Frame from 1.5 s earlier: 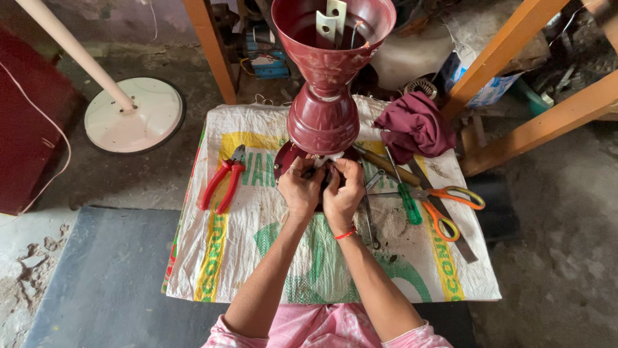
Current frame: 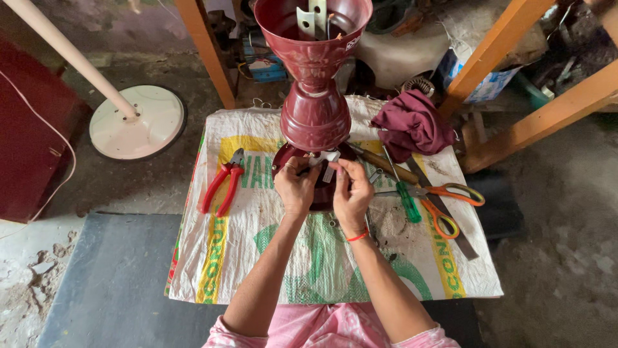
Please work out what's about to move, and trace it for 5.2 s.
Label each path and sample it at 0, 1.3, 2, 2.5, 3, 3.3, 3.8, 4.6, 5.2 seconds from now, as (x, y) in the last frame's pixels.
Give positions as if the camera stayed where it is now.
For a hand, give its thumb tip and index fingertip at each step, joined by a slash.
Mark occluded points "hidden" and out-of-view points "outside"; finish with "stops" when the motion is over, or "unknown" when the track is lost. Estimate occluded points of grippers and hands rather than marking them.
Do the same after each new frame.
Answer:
green-handled screwdriver: (403, 189) (403, 189) (403, 189) (379, 182) (377, 183) (376, 183) (384, 184) (349, 229) (340, 220)
left hand: (318, 165)/(309, 162) (315, 164)/(309, 163) (317, 164)/(310, 163) (317, 164)/(311, 162) (317, 166)/(309, 163) (317, 167)/(309, 163) (314, 184)/(297, 162) (306, 197)/(324, 215) (323, 197)/(330, 197)
right hand: (341, 168)/(340, 162) (364, 191)/(370, 189) (401, 200)/(420, 186) (383, 198)/(391, 189) (383, 194)/(389, 188) (383, 194)/(388, 189) (390, 197)/(389, 194) (347, 236)/(353, 242) (349, 225)/(349, 233)

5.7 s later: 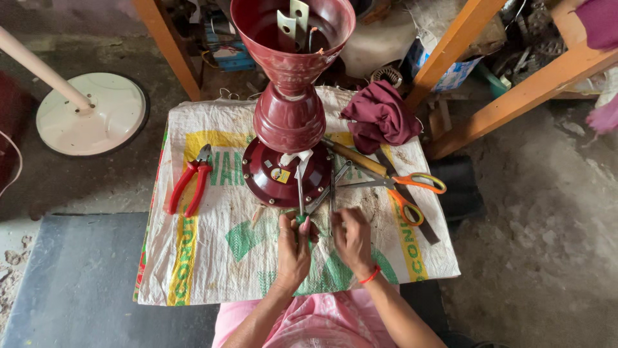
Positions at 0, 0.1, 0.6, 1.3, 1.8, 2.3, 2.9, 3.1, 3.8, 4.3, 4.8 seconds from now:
green-handled screwdriver: (302, 217) (303, 218) (304, 227) (207, 173) (240, 202) (303, 203) (298, 198) (299, 202) (296, 214) (294, 209) (298, 209)
red-handled cutting pliers: (193, 177) (193, 177) (193, 177) (193, 168) (258, 209) (349, 215) (333, 214) (327, 216) (325, 223) (320, 228) (323, 232)
left hand: (307, 221)/(305, 218) (306, 223)/(299, 219) (311, 228)/(302, 229) (226, 181)/(182, 177) (264, 210)/(257, 213) (314, 212)/(313, 207) (306, 207)/(301, 195) (309, 213)/(300, 198) (310, 220)/(301, 216) (300, 231)/(293, 231) (298, 229)/(297, 227)
right hand: (333, 215)/(333, 218) (340, 201)/(342, 202) (332, 203)/(336, 201) (333, 204)/(336, 204) (310, 226)/(318, 207) (352, 242)/(345, 230) (354, 232)/(346, 215) (352, 235)/(332, 211) (354, 239)/(321, 220) (344, 243)/(317, 221) (345, 248)/(328, 225)

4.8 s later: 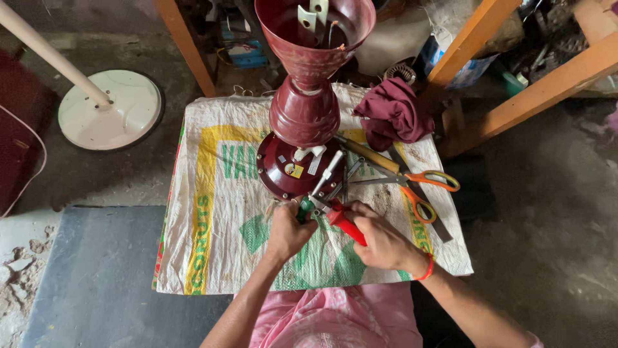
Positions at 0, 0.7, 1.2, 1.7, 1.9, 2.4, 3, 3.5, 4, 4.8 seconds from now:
green-handled screwdriver: (309, 200) (305, 201) (318, 190) (329, 195) (336, 191) (321, 198) (319, 197) (321, 201) (328, 210) (340, 200)
red-handled cutting pliers: (340, 217) (334, 214) (346, 210) (380, 206) stops
left hand: (309, 220)/(309, 218) (309, 229)/(299, 222) (326, 217)/(316, 213) (339, 206)/(327, 209) (345, 201)/(342, 193) (330, 205)/(328, 192) (321, 206)/(322, 187) (330, 211)/(327, 194) (339, 220)/(337, 218) (328, 210)/(343, 212)
right hand: (356, 239)/(339, 216) (353, 232)/(326, 213) (353, 237)/(340, 213) (354, 186)/(360, 174) (343, 174)/(336, 179) (363, 173)/(353, 169) (364, 181)/(353, 177) (360, 186)/(350, 183) (348, 199)/(340, 195) (396, 121)/(382, 146)

